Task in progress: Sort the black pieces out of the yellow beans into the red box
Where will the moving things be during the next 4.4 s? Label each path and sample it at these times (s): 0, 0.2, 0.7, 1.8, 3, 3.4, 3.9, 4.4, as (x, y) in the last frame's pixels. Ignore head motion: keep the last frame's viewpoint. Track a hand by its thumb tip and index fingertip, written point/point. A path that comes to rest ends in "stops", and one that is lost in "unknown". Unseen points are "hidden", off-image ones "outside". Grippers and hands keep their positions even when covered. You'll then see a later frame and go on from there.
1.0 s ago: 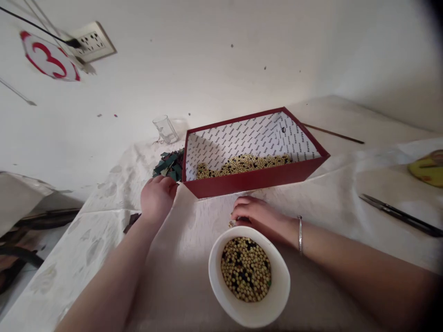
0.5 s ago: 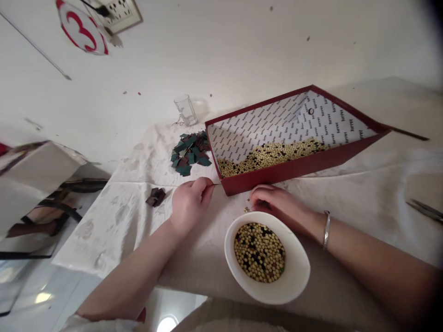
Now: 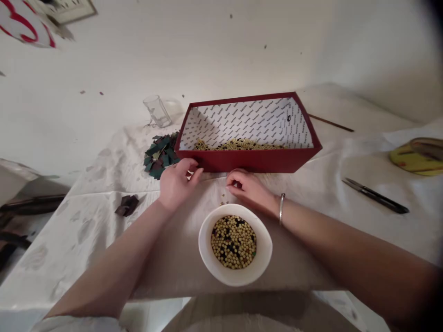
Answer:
small dark maroon flat scrap: (201, 173) (222, 174) (220, 174) (222, 178) (223, 177) (219, 173) (222, 176) (222, 176)
left hand: (200, 170)/(198, 167) (214, 175)/(216, 172) (223, 177)/(219, 179) (227, 180)/(223, 184) (224, 177)/(219, 180) (218, 173)/(214, 176) (224, 179)/(220, 182) (223, 178)/(217, 182)
right hand: (228, 187)/(227, 188) (231, 181)/(230, 182) (225, 181)/(224, 183) (228, 181)/(228, 184) (232, 192)/(231, 195) (224, 198)/(222, 197) (223, 181)/(227, 188) (228, 175)/(230, 181)

